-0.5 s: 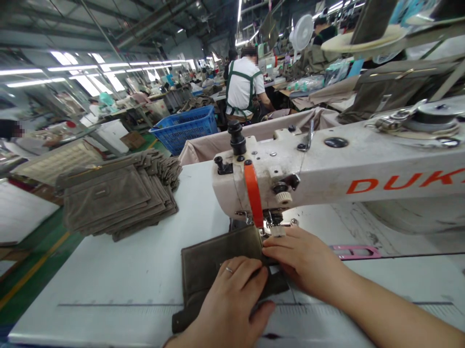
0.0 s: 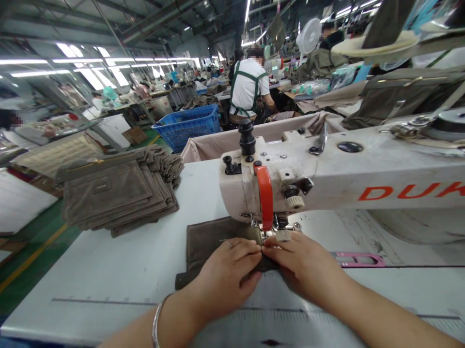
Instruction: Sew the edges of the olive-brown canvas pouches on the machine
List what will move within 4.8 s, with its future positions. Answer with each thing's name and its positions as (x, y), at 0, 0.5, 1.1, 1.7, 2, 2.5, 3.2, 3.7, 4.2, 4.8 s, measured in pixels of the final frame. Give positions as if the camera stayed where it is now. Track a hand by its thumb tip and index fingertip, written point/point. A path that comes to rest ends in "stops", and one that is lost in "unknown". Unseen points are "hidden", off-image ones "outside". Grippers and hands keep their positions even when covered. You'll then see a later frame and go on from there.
olive-brown canvas pouch: (220, 249) (220, 231) (222, 219) (220, 222) (220, 221) (220, 223) (220, 222) (218, 223) (220, 227) (218, 220)
left hand: (259, 272)/(267, 259) (253, 249)/(262, 239) (244, 239)/(250, 234) (247, 245)/(254, 238) (249, 244)/(256, 241) (253, 249)/(259, 243) (250, 244)/(258, 238) (252, 244)/(261, 241) (255, 244)/(263, 244) (254, 236)/(260, 239)
right hand: (279, 258)/(260, 252) (281, 252)/(264, 243) (279, 239)/(285, 248) (276, 249)/(272, 254) (276, 247)/(276, 256) (273, 249)/(261, 245) (279, 250)/(270, 253) (275, 250)/(271, 253) (272, 249)/(258, 246) (272, 242)/(260, 239)

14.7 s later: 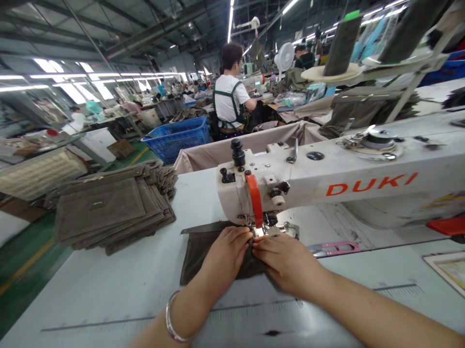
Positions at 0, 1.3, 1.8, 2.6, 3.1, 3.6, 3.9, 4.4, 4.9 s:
olive-brown canvas pouch: (218, 251) (211, 243) (215, 246) (221, 251) (220, 251) (219, 242) (221, 238) (222, 238) (218, 229)

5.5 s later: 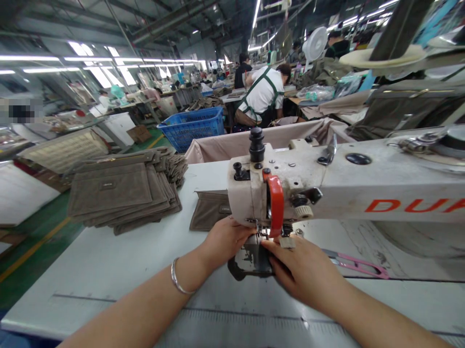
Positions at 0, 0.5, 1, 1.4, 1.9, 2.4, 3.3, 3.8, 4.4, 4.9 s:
olive-brown canvas pouch: (222, 212) (213, 236) (225, 288) (238, 291) (233, 290) (234, 289) (238, 292) (237, 282) (236, 254) (235, 237)
left hand: (251, 233)/(257, 232) (255, 241)/(258, 243) (234, 259)/(243, 242) (220, 273)/(215, 236) outside outside outside (263, 316)/(276, 287) (261, 311)/(270, 311) (256, 276)/(268, 272)
right hand: (277, 259)/(263, 245) (277, 259)/(262, 246) (277, 262)/(262, 252) (272, 271)/(264, 263) outside outside outside unknown

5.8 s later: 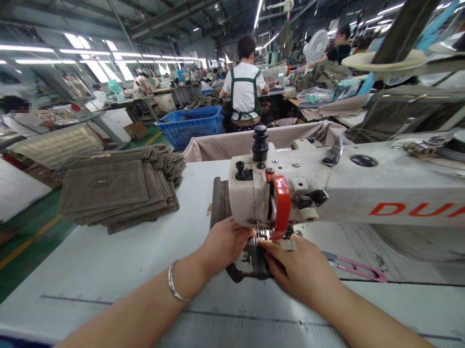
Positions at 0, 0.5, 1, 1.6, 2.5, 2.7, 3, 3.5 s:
olive-brown canvas pouch: (225, 206) (214, 252) (221, 274) (220, 240) (222, 236) (221, 236) (221, 229) (221, 223)
left hand: (250, 235)/(255, 236) (256, 268)/(255, 251) (259, 308)/(271, 288) (249, 265)/(262, 253) (258, 259)/(264, 255) (255, 257)/(261, 255) (257, 250)/(262, 251) (253, 240)/(257, 241)
right hand: (271, 254)/(261, 244) (273, 255)/(264, 253) (274, 266)/(260, 263) (280, 261)/(260, 245) (273, 260)/(266, 260) (273, 259)/(268, 263) (272, 255)/(266, 256) (271, 244)/(265, 244)

